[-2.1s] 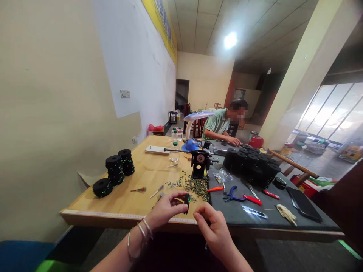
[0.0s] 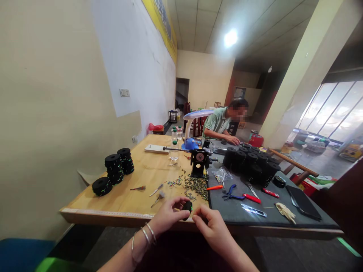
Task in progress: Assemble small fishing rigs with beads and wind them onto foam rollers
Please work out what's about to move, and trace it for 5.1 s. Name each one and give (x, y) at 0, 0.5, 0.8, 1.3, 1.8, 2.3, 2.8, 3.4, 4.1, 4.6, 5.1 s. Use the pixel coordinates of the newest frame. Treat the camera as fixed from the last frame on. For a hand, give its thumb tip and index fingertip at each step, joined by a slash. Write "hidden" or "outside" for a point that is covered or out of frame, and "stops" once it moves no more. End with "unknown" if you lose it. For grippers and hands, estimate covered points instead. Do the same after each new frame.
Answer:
black foam roller: (187, 209) (189, 223) (190, 222) (189, 217) (190, 219) (191, 220) (194, 227) stops
left hand: (190, 213)/(191, 201) (186, 221)/(191, 215) (189, 221)/(189, 218) (191, 217)/(188, 212) (193, 224)/(192, 216) (194, 224)/(193, 217) (200, 227)/(195, 223) (192, 222)/(194, 221) (198, 224)/(197, 224) (195, 225)/(195, 217) (198, 232)/(195, 218)
right hand: (193, 215)/(195, 223) (197, 213)/(196, 216) (193, 219)/(193, 220) (192, 221)/(190, 220) (192, 221)/(190, 221) (194, 224)/(192, 225) (197, 231)/(196, 231) (200, 231)/(195, 230) (200, 232)/(195, 230) (205, 224)/(205, 232) (203, 225)/(203, 232)

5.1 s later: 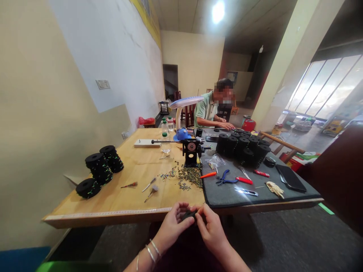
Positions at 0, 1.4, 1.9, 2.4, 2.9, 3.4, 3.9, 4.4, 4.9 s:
black foam roller: (189, 217) (195, 226) (195, 226) (194, 228) (192, 225) (180, 221) (169, 221) (164, 219) (155, 209)
left hand: (192, 220)/(189, 207) (196, 225)/(194, 216) (195, 221)/(189, 221) (199, 222)/(192, 223) (194, 220)/(186, 221) (179, 218)/(173, 220) (166, 218)/(163, 222) (161, 217)/(158, 220) (155, 211)/(150, 218)
right hand: (197, 214)/(197, 220) (197, 216)/(196, 221) (199, 215)/(198, 217) (198, 215)/(198, 222) (194, 212)/(195, 219) (189, 190)/(187, 191) (173, 179)/(171, 179) (165, 180)/(164, 180) (163, 190)/(163, 194)

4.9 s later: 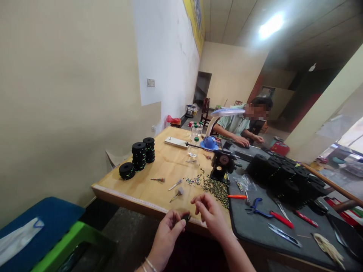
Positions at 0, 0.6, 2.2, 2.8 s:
black foam roller: (185, 218) (190, 225) (189, 235) (189, 230)
left hand: (185, 220)/(180, 225) (192, 226)/(184, 228) unknown
right hand: (195, 199)/(194, 203) (198, 225)/(195, 226) (199, 224)/(198, 231) (200, 224)/(197, 229)

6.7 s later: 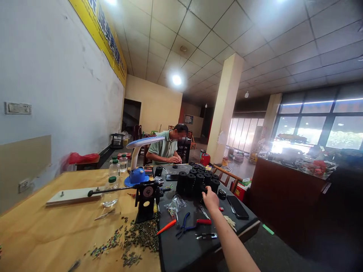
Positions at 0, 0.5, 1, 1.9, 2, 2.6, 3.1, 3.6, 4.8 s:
black foam roller: hidden hidden (156, 271) (159, 262) (159, 262) (166, 248) (168, 243) stops
black foam roller: (208, 190) (206, 188) (164, 245) (187, 219) (193, 216) (250, 211) (203, 229) (169, 248) (174, 242)
right hand: (204, 192)/(206, 189) (203, 191)/(204, 188) (164, 262)/(164, 249) (186, 228)/(190, 222) (193, 223)/(196, 218) (250, 215)/(255, 211) (206, 245)/(206, 236) (173, 265)/(180, 253) outside

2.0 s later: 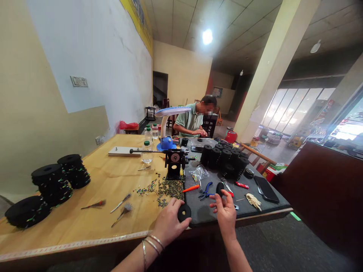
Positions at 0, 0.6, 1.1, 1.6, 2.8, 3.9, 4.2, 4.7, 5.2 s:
black foam roller: (184, 214) (190, 205) (192, 202) stops
black foam roller: (220, 190) (303, 206) (234, 210) (197, 214) (202, 208) stops
left hand: (188, 218)/(186, 205) (194, 210)/(192, 200) (224, 266)/outside (173, 223)/(175, 229) (152, 235)/(157, 245) (108, 250)/(115, 260) (127, 255)/(136, 256) (121, 241)/(128, 246) (94, 204)/(101, 202)
right hand: (217, 194)/(220, 190) (295, 207)/(301, 204) (232, 220)/(231, 210) (197, 223)/(202, 214) (181, 226)/(180, 223) (188, 217)/(189, 210) (127, 256)/(129, 242) (131, 264)/(140, 270) (151, 246)/(153, 253)

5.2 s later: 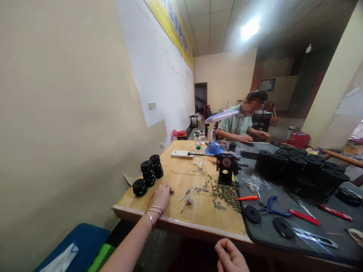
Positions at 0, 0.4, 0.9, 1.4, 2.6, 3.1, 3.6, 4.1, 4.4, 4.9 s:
orange-stemmed bundle of line stoppers: (171, 191) (175, 211) (205, 253) (205, 252) (206, 259) (203, 258) (205, 259) (209, 267) (211, 261) (209, 254)
left hand: (169, 192)/(172, 192) (180, 213)/(179, 213) (211, 257)/(205, 262) (211, 257)/(205, 261) (216, 264)/(208, 263) (214, 261)/(210, 263) (214, 269)/(212, 270) outside outside/(223, 263) (219, 263)/(216, 267)
right hand: (216, 243)/(217, 252) (216, 246)/(218, 256) (213, 251)/(216, 264) (218, 250)/(219, 262) (212, 255)/(215, 267) (215, 259)/(218, 271) (240, 250)/(217, 255) (238, 253)/(216, 248) (234, 256)/(215, 248) (222, 255)/(215, 270)

